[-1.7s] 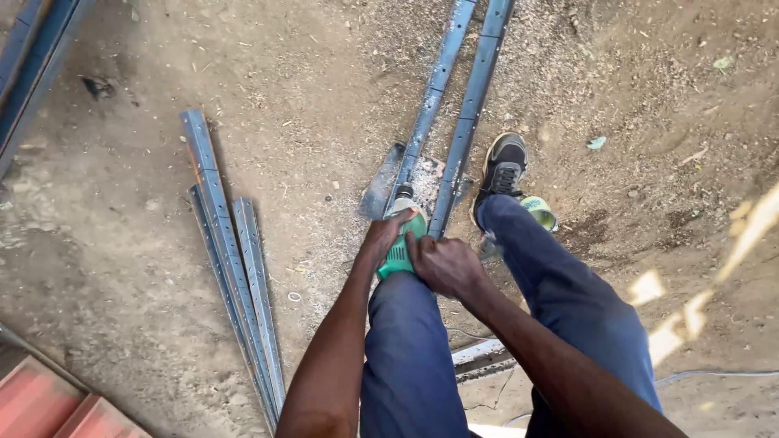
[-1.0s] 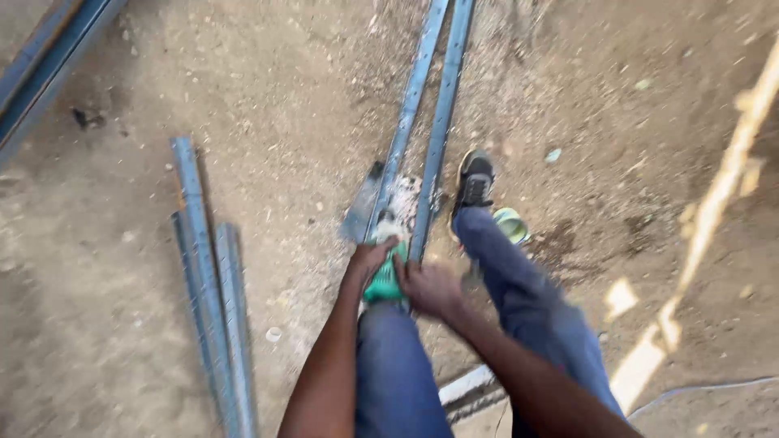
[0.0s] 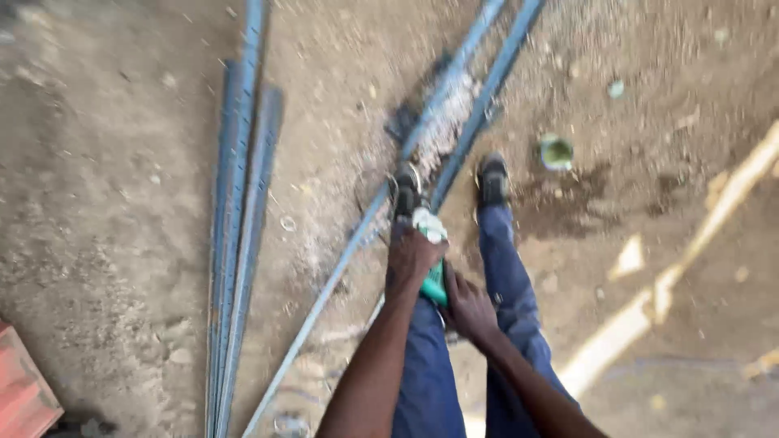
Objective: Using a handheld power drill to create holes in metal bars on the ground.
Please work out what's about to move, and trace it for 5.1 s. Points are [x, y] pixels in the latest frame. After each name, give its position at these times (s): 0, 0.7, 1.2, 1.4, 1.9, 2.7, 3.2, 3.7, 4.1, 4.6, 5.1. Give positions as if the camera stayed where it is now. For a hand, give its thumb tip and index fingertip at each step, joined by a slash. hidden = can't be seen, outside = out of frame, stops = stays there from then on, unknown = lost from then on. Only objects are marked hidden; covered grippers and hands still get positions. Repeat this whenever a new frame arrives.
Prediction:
green power drill: [430, 255] [430, 194] [428, 189] [426, 187] [424, 182] [425, 178] [416, 182] [415, 179] [410, 176] [410, 174] [415, 178]
left hand: [447, 238]/[407, 234] [448, 178]/[422, 184] [445, 171]/[416, 179] [440, 167]/[411, 176] [433, 175]/[410, 179] [433, 177]/[407, 190] [398, 189]/[403, 188] [404, 184]/[411, 192] [396, 170]/[393, 178] [397, 164]/[391, 165] [406, 171]/[396, 169]
right hand: [443, 306]/[447, 262] [444, 232]/[443, 193] [443, 228]/[441, 190] [441, 224]/[439, 188] [441, 221]/[437, 184] [446, 223]/[444, 188] [439, 216]/[427, 183] [444, 213]/[427, 178] [435, 224]/[421, 183] [430, 226]/[429, 183] [432, 230]/[434, 186]

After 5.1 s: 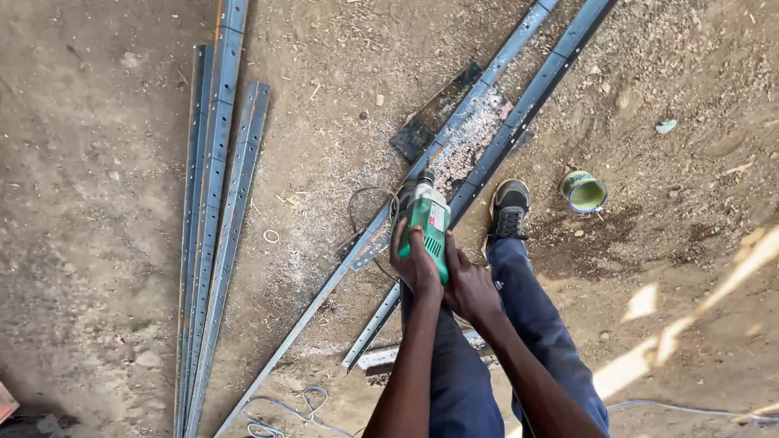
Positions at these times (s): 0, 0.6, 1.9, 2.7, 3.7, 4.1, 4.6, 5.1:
green power drill: [427, 226] [441, 217] [442, 213] [445, 193] [430, 211] stops
left hand: [418, 222]/[405, 214] [439, 216]/[423, 208] [440, 213]/[424, 204] [438, 189]/[427, 184] [413, 214]/[405, 210] [416, 207]/[407, 206] [419, 219]/[424, 227] [406, 216]/[424, 217]
right hand: [440, 288]/[448, 234] [461, 280]/[465, 228] [455, 275]/[463, 223] [474, 251]/[468, 199] [462, 273]/[445, 221] [463, 275]/[446, 223] [472, 270]/[451, 213] [470, 266]/[449, 214]

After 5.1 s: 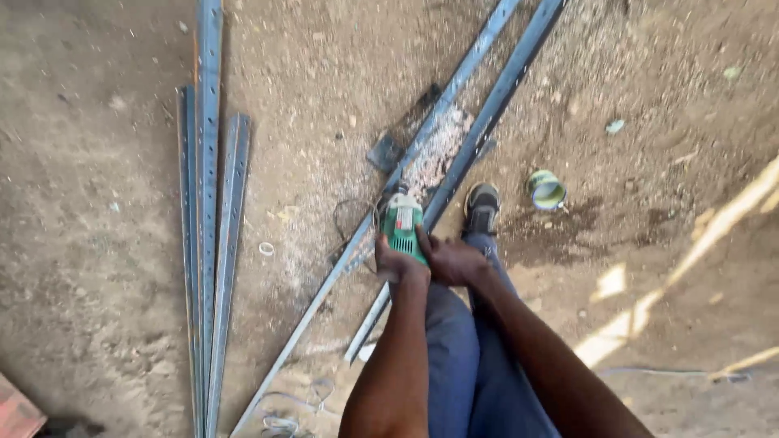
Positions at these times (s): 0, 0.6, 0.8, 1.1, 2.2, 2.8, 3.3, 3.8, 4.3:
right hand: [437, 274]/[415, 230] [427, 243]/[428, 230] [407, 240]/[423, 250] [414, 252]/[427, 254] [414, 238]/[427, 252] [417, 234]/[431, 249] stops

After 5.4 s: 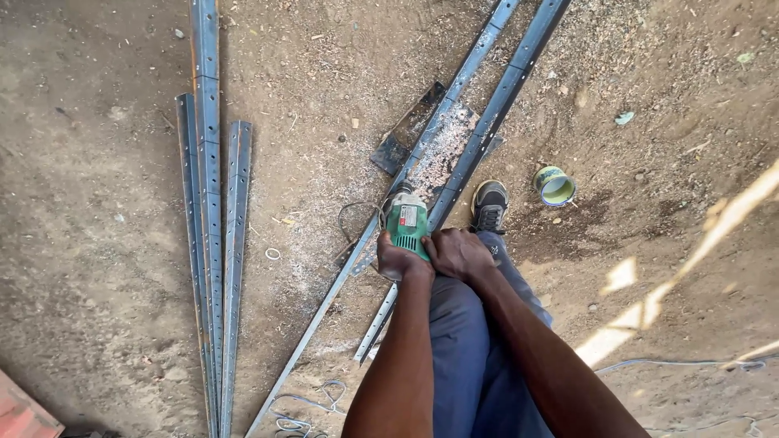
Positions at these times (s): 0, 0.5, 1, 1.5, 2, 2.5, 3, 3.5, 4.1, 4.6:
green power drill: [407, 223] [408, 221] [412, 222] [416, 235] [421, 237] [417, 245] [408, 240] [413, 235] stops
left hand: [390, 226]/[398, 228] [394, 221]/[401, 226] [398, 220]/[400, 227] [407, 230]/[395, 222] [400, 232]/[407, 234] [393, 252]/[401, 249] [383, 256]/[394, 245] [384, 253]/[394, 241] [397, 233]/[403, 240] [397, 227]/[401, 232]
right hand: [424, 237]/[439, 251] [424, 234]/[439, 250] [425, 235]/[435, 248] [427, 300]/[423, 249] [418, 287]/[433, 251] [431, 289]/[432, 258] [474, 253]/[479, 255] [435, 280]/[431, 249] stops

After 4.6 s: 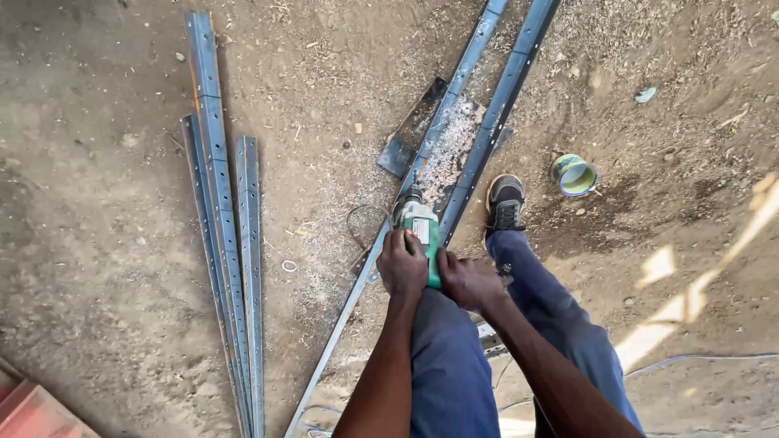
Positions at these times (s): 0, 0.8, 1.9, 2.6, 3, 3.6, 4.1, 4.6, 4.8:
green power drill: [420, 235] [414, 231] [418, 232] [419, 231] [422, 231] [435, 245] [464, 303] [442, 244] [439, 243]
left hand: [405, 231]/[410, 236] [400, 227]/[403, 228] [405, 228]/[406, 227] [404, 228]/[407, 228] [406, 230]/[409, 230] [455, 240]/[416, 233] [455, 267]/[453, 273] [437, 212]/[441, 221] [437, 211]/[441, 218]
right hand: [448, 281]/[443, 254] [437, 278]/[437, 259] [445, 275]/[444, 257] [446, 271]/[445, 255] [451, 267]/[447, 250] [468, 286]/[455, 258] [489, 361]/[490, 314] [462, 291]/[466, 256] [460, 292]/[464, 256]

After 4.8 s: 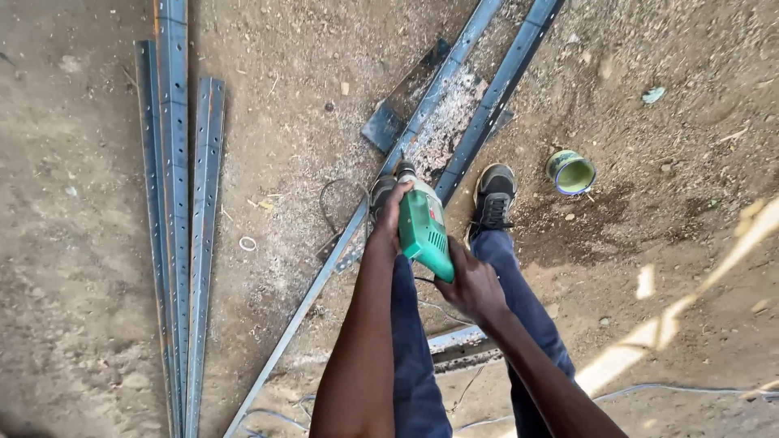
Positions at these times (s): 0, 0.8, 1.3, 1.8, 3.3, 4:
green power drill: [422, 221] [412, 213] [424, 212] [429, 215] [445, 312] [450, 306]
long blue perforated angle bar: [486, 116] [486, 116] [486, 116] [486, 116] [503, 128] [515, 103]
left hand: [424, 180]/[427, 193] [413, 173]/[416, 177] [421, 165]/[423, 184] [429, 172]/[428, 182] [437, 290]/[425, 283] [445, 275]/[435, 277]
right hand: [439, 281]/[448, 239] [432, 273]/[437, 232] [452, 268]/[451, 230] [447, 270]/[456, 230] [497, 147]/[491, 167] [486, 184]/[486, 199]

